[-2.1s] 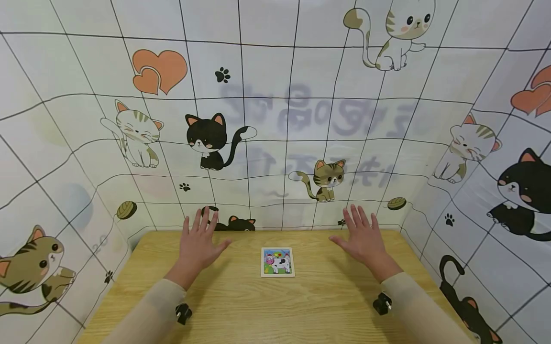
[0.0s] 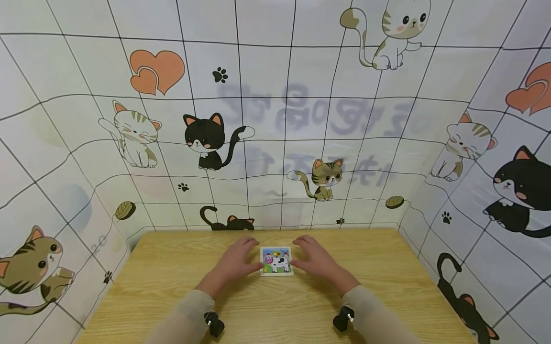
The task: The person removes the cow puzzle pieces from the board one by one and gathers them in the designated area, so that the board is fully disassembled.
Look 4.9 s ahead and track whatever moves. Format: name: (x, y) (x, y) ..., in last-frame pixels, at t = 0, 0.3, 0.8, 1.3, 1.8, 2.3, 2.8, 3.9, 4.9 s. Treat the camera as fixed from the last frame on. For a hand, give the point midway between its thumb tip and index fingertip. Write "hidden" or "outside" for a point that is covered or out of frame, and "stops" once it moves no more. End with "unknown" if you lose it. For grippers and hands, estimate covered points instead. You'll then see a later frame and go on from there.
right hand: (295, 252) (285, 253) (273, 256) (268, 256) (267, 256) (267, 255) (268, 255) (269, 253) (270, 249)

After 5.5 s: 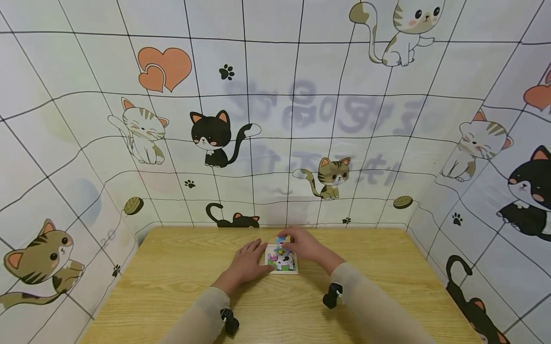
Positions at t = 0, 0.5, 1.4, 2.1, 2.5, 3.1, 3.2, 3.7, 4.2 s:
blue and pink puzzle piece: (282, 240) (290, 239) (305, 239) (316, 238) (321, 239) (322, 244) (322, 246) (321, 249) (322, 251)
right hand: (283, 242) (292, 240) (308, 240) (319, 238) (324, 240) (327, 244) (327, 245) (326, 249) (326, 251)

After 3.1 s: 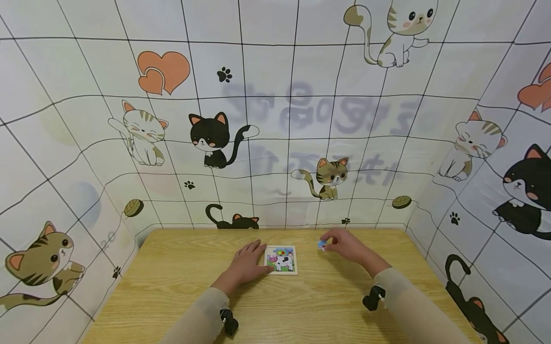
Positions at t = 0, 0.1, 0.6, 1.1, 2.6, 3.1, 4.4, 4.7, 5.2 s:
right hand: (326, 244) (325, 245) (324, 249) (324, 251) (293, 250) (279, 253) stops

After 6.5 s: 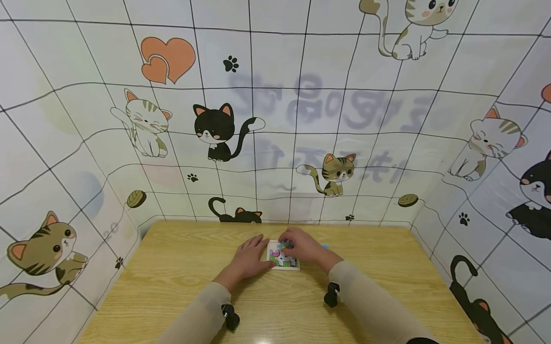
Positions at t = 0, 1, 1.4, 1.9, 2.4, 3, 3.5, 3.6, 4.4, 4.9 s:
blue and yellow puzzle piece: (286, 245) (305, 236) (315, 234) (327, 235) (334, 234) (339, 235) (341, 239) (340, 240) (338, 248) (337, 248)
right hand: (283, 248) (305, 238) (315, 237) (327, 237) (335, 237) (340, 237) (340, 241) (341, 242) (338, 250) (338, 251)

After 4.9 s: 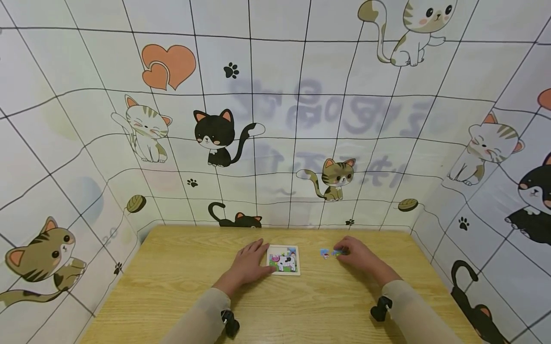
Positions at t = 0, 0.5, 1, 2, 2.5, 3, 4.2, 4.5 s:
right hand: (338, 255) (329, 251) (304, 251) (291, 255) (292, 255) (292, 252) (295, 247) (298, 244)

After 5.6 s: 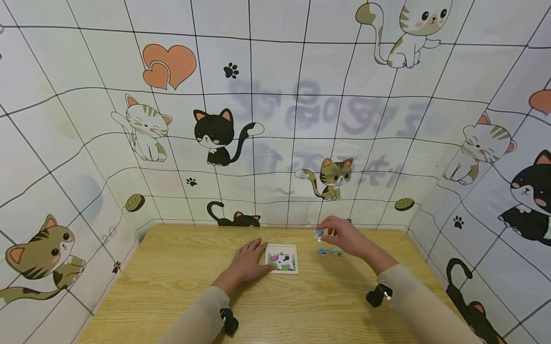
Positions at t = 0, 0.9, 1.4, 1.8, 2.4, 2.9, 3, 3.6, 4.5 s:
blue corner puzzle piece: (319, 234) (338, 233) (346, 234) (352, 235) (353, 244) (348, 249) stops
right hand: (321, 235) (341, 233) (349, 234) (355, 235) (355, 243) (352, 250) stops

